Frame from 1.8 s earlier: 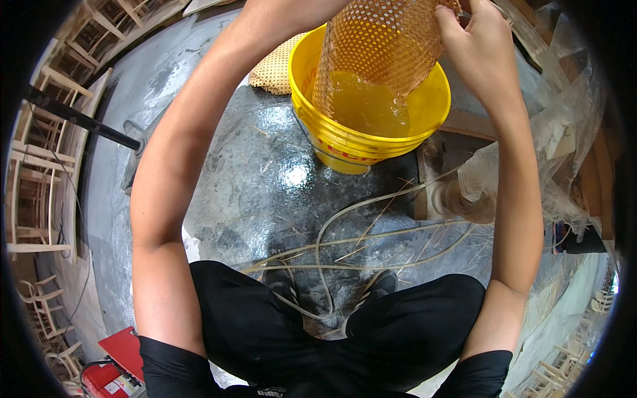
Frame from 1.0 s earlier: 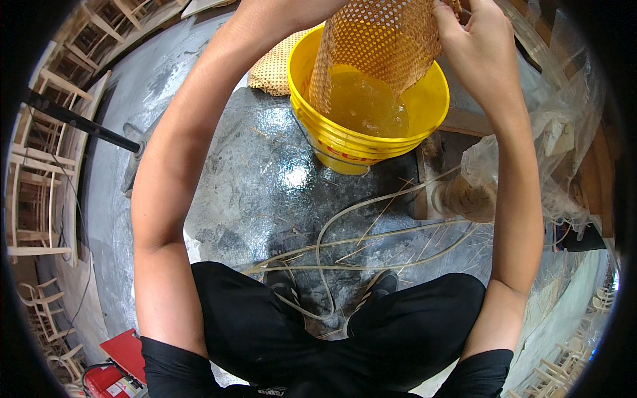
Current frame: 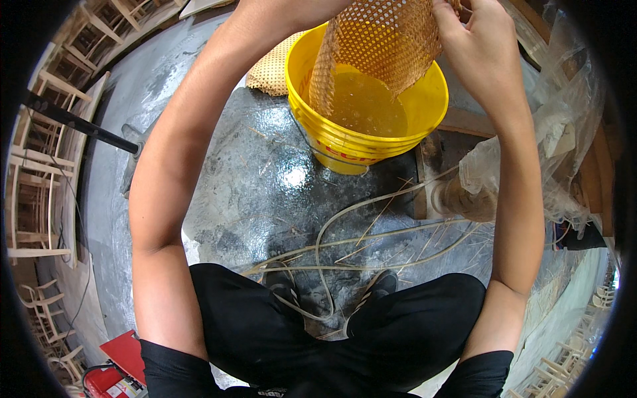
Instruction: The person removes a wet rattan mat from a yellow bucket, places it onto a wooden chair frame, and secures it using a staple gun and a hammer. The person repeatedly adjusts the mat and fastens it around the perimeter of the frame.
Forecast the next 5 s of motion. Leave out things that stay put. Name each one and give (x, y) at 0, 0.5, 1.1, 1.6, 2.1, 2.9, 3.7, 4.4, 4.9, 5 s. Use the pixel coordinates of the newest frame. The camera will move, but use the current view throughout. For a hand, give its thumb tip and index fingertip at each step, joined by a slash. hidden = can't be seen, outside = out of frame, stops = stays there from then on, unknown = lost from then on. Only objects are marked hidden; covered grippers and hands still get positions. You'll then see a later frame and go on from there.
woven rattan mat: (378, 36) (380, 38) (379, 39) (378, 41) (383, 52) (386, 46) (390, 45) (389, 51) (408, 12) outside

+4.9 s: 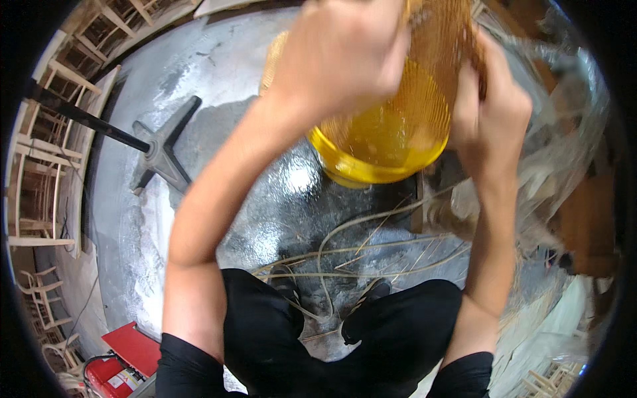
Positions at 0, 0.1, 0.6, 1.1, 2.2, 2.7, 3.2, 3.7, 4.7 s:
woven rattan mat: (423, 70) (429, 32) hidden hidden hidden hidden hidden hidden hidden
left hand: (394, 27)/(395, 1) (378, 18)/outside unknown

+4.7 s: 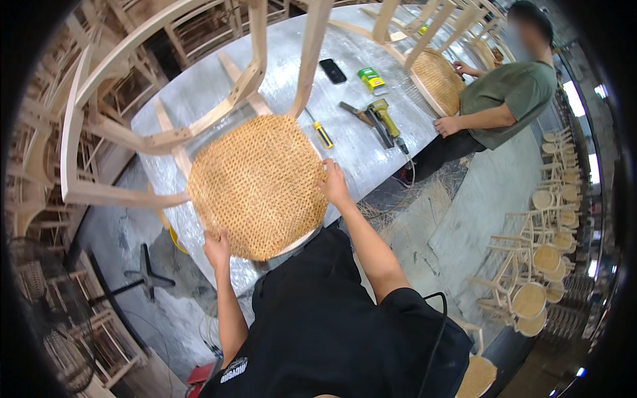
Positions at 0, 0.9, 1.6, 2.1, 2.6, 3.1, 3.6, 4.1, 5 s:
woven rattan mat: (258, 186) (257, 186) (259, 179) (262, 179) (272, 172) (272, 172) (272, 172) (272, 172) (261, 184)
left hand: (225, 228)/(211, 228) (218, 229)/(215, 233) (222, 223)/(220, 226) (218, 222)/(205, 229) (279, 208)/(290, 208) (297, 220)/(304, 222) (301, 224)/(307, 222) (299, 223)/(305, 221) (231, 213)/(213, 195)
right hand: (316, 179)/(324, 161) (306, 180)/(314, 183) (310, 171)/(318, 171) (315, 168)/(329, 157) (266, 193)/(254, 204) (266, 205)/(252, 207) (262, 207)/(252, 208) (259, 207)/(252, 205) (315, 169)/(309, 144)

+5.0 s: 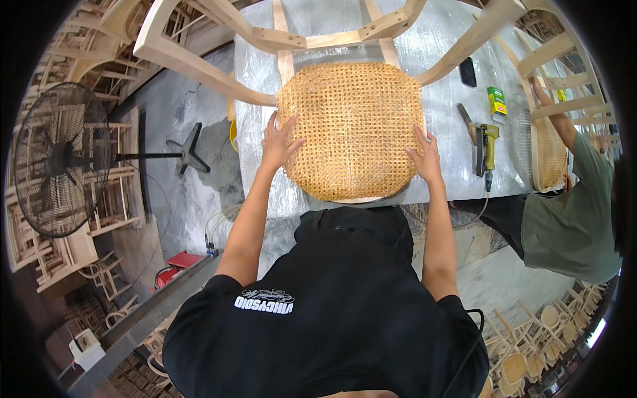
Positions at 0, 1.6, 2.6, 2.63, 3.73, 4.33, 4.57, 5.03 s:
left hand: (305, 140)/(297, 115) (302, 141)/(289, 112) (301, 143)/(287, 117) (301, 142)/(287, 116) (301, 145)/(286, 120) (299, 142)/(284, 112) stops
right hand: (405, 149)/(414, 124) (406, 136)/(415, 106) stops

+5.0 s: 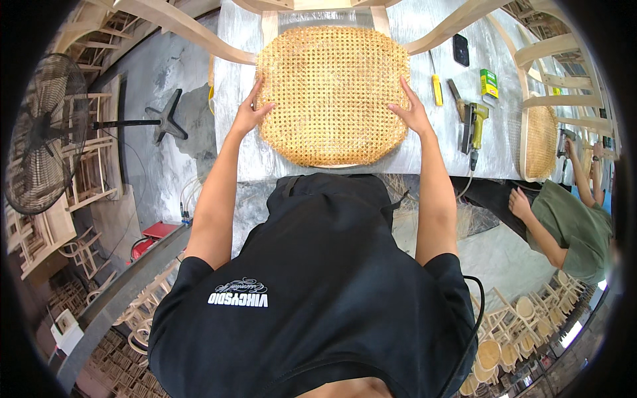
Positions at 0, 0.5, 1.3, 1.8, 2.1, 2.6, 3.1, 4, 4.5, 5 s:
right hand: (388, 105)/(400, 73) (388, 106)/(400, 76) (389, 105)/(401, 75) (388, 105)/(399, 75) (389, 105)/(401, 75) (387, 106)/(399, 75) (388, 104)/(400, 74) (347, 182)/(333, 157) (346, 183)/(329, 158) (341, 182)/(330, 158)

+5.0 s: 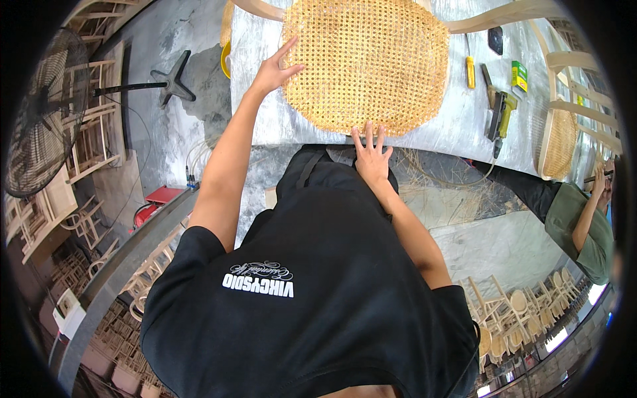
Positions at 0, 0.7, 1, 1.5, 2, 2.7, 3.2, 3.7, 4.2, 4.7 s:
left hand: (307, 67)/(297, 35) (302, 68)/(297, 43) (322, 57)/(308, 35) (398, 35)/(391, 9) unknown

